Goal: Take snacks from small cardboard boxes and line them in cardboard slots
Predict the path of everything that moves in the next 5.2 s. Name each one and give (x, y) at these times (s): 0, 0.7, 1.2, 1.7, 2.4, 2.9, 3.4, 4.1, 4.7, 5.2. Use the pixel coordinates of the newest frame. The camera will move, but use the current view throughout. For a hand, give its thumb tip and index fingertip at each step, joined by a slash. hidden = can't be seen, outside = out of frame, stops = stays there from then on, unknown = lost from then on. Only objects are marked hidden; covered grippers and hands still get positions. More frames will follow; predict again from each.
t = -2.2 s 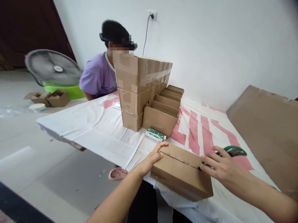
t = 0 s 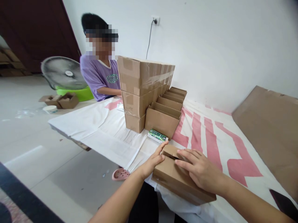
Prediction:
small brown cardboard box: (183, 175) (183, 175) (184, 173) (185, 175) (187, 175) (184, 176) (185, 176) (182, 170) (184, 154) (184, 154)
yellow snack box: hidden hidden hidden hidden (184, 173) (184, 173) (184, 173) (184, 169) (195, 128) (186, 102)
left hand: (165, 155)/(168, 142) (165, 156)/(168, 142) (164, 155)/(167, 142) (166, 168)/(164, 156) (161, 177)/(168, 173) (159, 181)/(170, 178) (159, 180)/(169, 177) (159, 174)/(166, 171) (177, 127)/(171, 114) (182, 100)/(178, 100)
right hand: (189, 164)/(177, 163) (187, 159)/(184, 161) (227, 197)/(221, 196) outside outside/(203, 191) (209, 178)/(205, 153) (198, 169)/(196, 161) (196, 175)/(190, 165) (204, 124)/(199, 119) (190, 106)/(192, 103)

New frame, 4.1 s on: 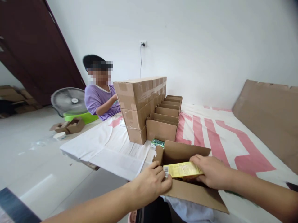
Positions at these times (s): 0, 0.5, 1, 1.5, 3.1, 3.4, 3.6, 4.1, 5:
small brown cardboard box: (186, 173) (185, 157) (185, 157) (185, 157) (185, 157) (181, 155) (178, 154) (155, 154) (154, 151)
yellow snack box: (183, 170) (184, 131) (177, 108) (183, 112) hidden (208, 183) (194, 177) (174, 187) (178, 179)
left hand: (163, 181)/(170, 177) (172, 132)/(166, 122) (174, 108)/(172, 108) (177, 114)/(176, 108) (156, 152)/(154, 145) unknown
right hand: (200, 176)/(193, 167) (197, 125)/(193, 121) (183, 111)/(186, 107) (184, 120)/(185, 112) unknown

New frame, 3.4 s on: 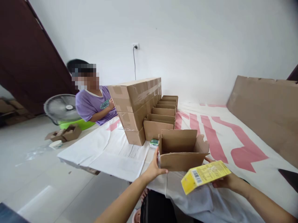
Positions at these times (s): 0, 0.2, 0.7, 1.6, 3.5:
small brown cardboard box: (178, 152) (175, 151) (153, 153) (153, 151) (160, 135)
yellow snack box: (205, 176) (192, 172) (173, 183) (177, 176) (177, 176)
right hand: (210, 180)/(203, 165) (198, 184)/(193, 166) (184, 191)/(182, 175) (171, 144)/(173, 133) unknown

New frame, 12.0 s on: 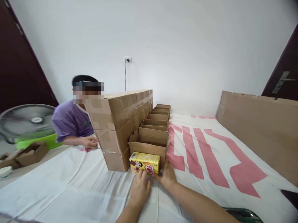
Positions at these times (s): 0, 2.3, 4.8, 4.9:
left hand: (147, 179)/(151, 173) (148, 180)/(149, 169) stops

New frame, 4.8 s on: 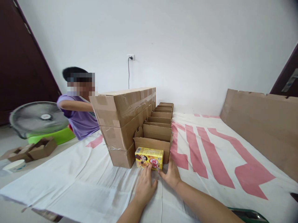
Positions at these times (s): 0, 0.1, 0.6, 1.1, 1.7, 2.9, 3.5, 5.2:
left hand: (153, 179)/(151, 165) (153, 178)/(151, 165) (152, 178)/(152, 166) (149, 175)/(149, 165) (150, 176)/(150, 165) (150, 176)/(151, 169) (150, 176)/(150, 167) (150, 181)/(152, 171)
right hand: (160, 169)/(168, 154) (160, 170)/(168, 155) (160, 169)/(168, 154) (161, 169)/(168, 154) (161, 169)/(168, 154) (161, 165)/(168, 153) (161, 166)/(168, 154) (167, 135)/(171, 124)

